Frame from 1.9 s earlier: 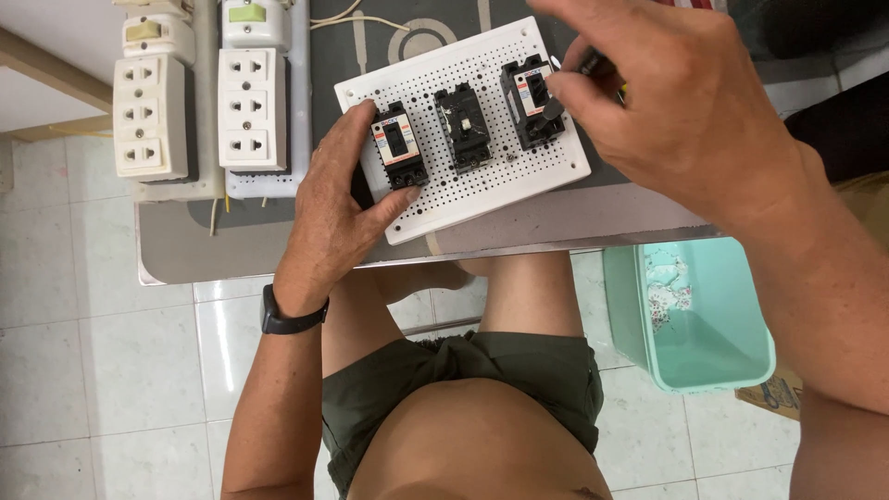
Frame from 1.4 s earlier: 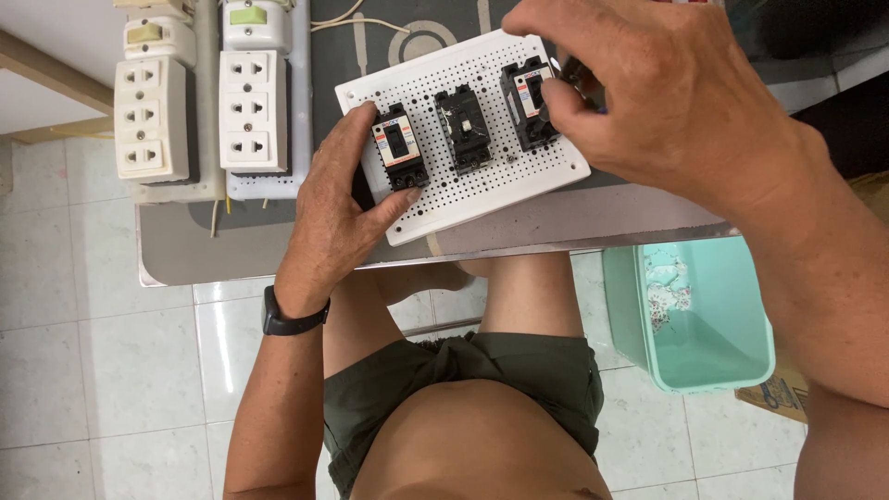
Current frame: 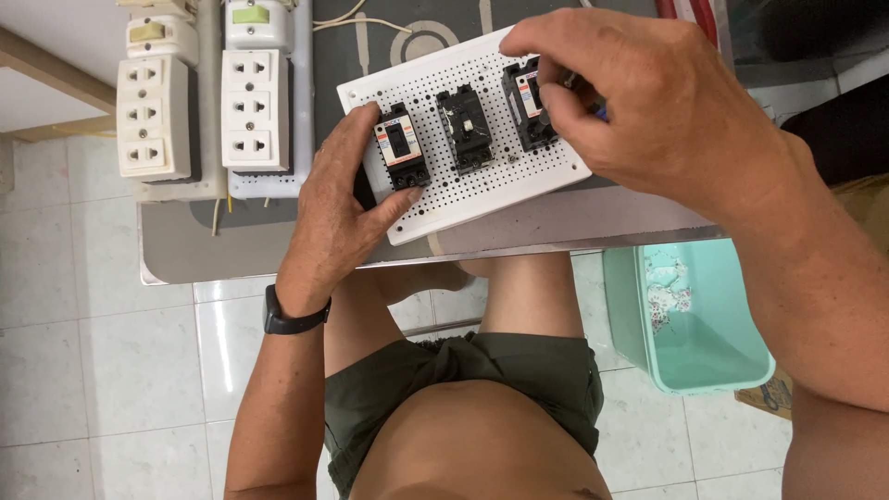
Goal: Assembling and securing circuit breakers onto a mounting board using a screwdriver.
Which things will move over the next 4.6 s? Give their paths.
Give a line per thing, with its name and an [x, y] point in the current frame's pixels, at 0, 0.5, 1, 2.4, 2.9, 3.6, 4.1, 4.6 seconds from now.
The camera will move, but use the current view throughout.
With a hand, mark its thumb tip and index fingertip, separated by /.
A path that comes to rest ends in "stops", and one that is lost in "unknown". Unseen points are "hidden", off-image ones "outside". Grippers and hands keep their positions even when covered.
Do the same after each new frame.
right hand: [566, 66]/[521, 43] [565, 66]/[552, 60] [555, 65]/[526, 64] [563, 53]/[572, 48] [557, 68]/[540, 32] [569, 81]/[519, 41] [563, 75]/[529, 44] [548, 77]/[530, 46]

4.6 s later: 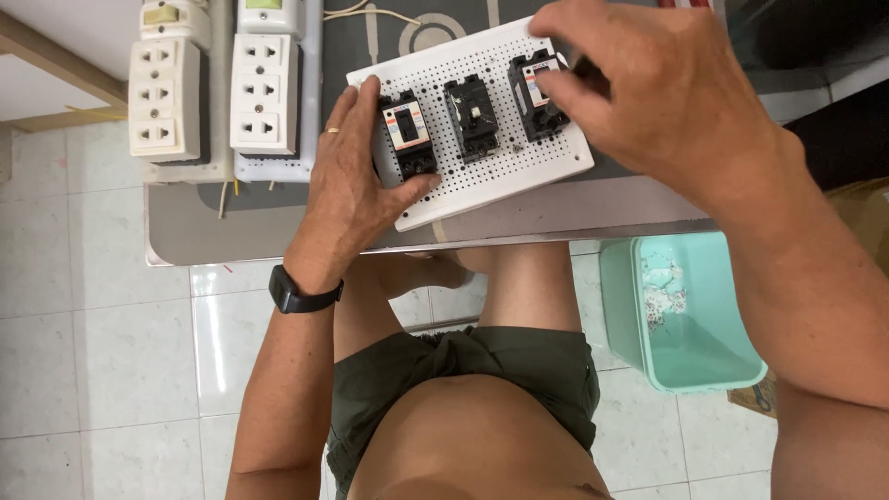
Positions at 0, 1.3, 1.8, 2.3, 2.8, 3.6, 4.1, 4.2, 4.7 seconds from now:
right hand: [559, 64]/[542, 32] [576, 71]/[541, 40] [572, 61]/[553, 26] [578, 62]/[536, 24] [563, 63]/[544, 18] [567, 64]/[536, 22] [559, 47]/[551, 34] [569, 59]/[542, 20] [563, 64]/[537, 38]

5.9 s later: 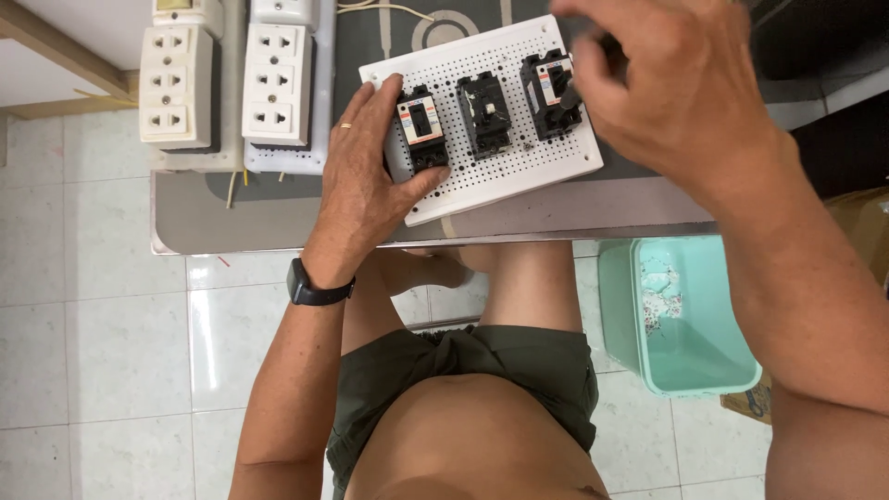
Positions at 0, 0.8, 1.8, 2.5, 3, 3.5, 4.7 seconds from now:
right hand: [585, 44]/[556, 16] [568, 45]/[547, 17] [587, 63]/[573, 21] [593, 27]/[572, 12] [593, 19]/outside [582, 42]/outside [597, 67]/[570, 17]

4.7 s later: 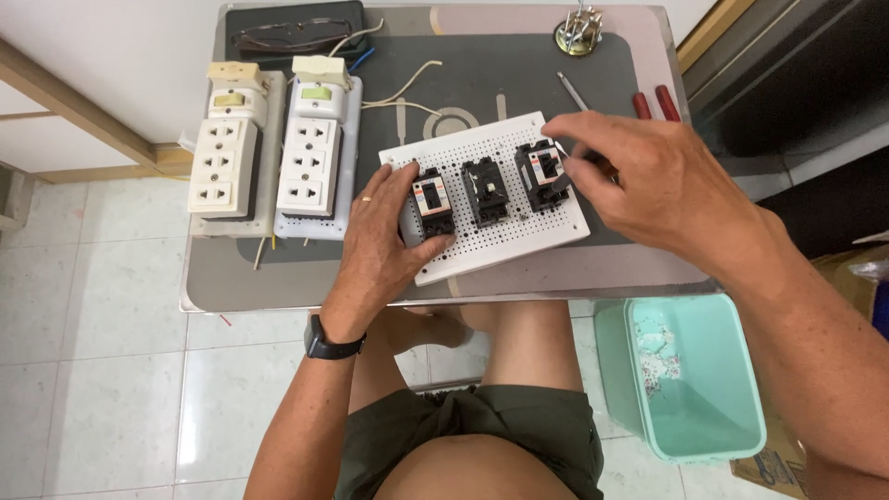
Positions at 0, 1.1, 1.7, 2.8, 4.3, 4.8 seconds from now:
right hand: [577, 162]/[553, 126] [571, 178]/[592, 154] [578, 176]/[579, 171] [555, 178]/[600, 156] [563, 179]/[533, 123] [577, 168]/[532, 123]

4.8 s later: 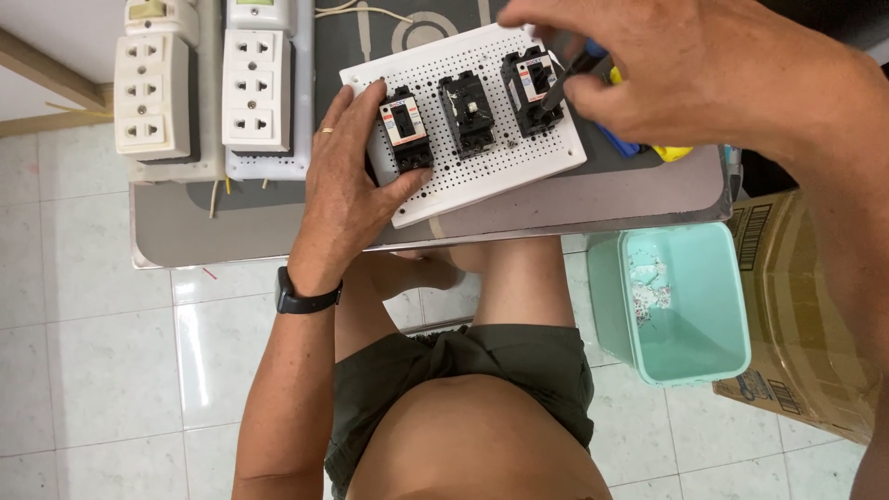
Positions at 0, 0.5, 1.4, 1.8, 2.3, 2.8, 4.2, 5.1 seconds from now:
blue and black screwdriver: [576, 69] [580, 66] [575, 67] [571, 64] [594, 53] [575, 62] [568, 66] [566, 53]
white perforated mounting board with circuit breakers: [464, 119] [465, 118] [466, 119] [466, 120] [466, 118] [466, 120] [466, 115] [499, 112]
left hand: [425, 175]/[379, 89] [424, 175]/[378, 88] [425, 175]/[381, 89] [426, 175]/[381, 89] [426, 176]/[380, 89] [427, 176]/[378, 89] [405, 168]/[385, 76] [594, 32]/outside
right hand: [575, 73]/[520, 15] [600, 81]/[520, 38] [579, 77]/[515, 31] [572, 67]/[522, 20] [572, 67]/[597, 64] [574, 70]/[516, 26] [564, 77]/outside [538, 89]/[552, 102]

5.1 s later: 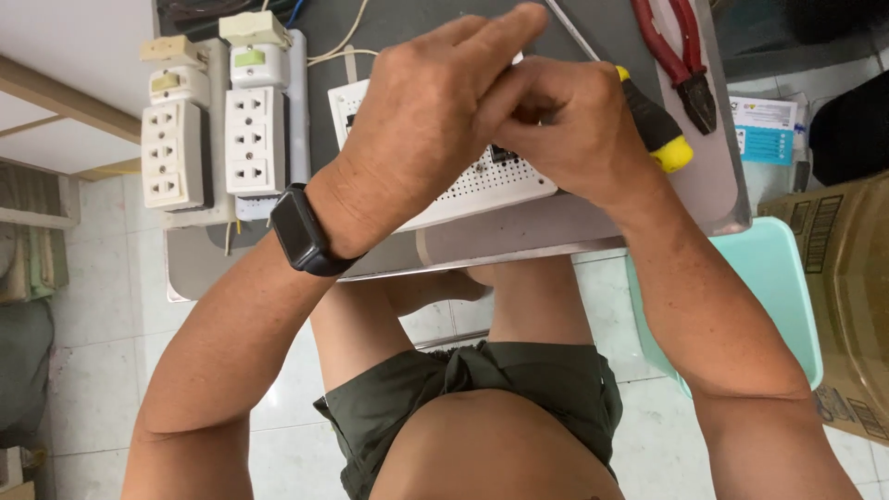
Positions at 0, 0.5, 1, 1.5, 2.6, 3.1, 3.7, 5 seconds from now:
left hand: [521, 62]/[539, 27] [527, 77]/[543, 5] [507, 80]/[495, 60] [498, 76]/[489, 85] [509, 58]/[498, 76] [483, 70]/[519, 55] [507, 101]/[550, 15] [516, 49]/[499, 46]
right hand: [491, 115]/[504, 128] [511, 113]/[528, 107] [548, 148]/[543, 137] [545, 149]/[537, 141] stops

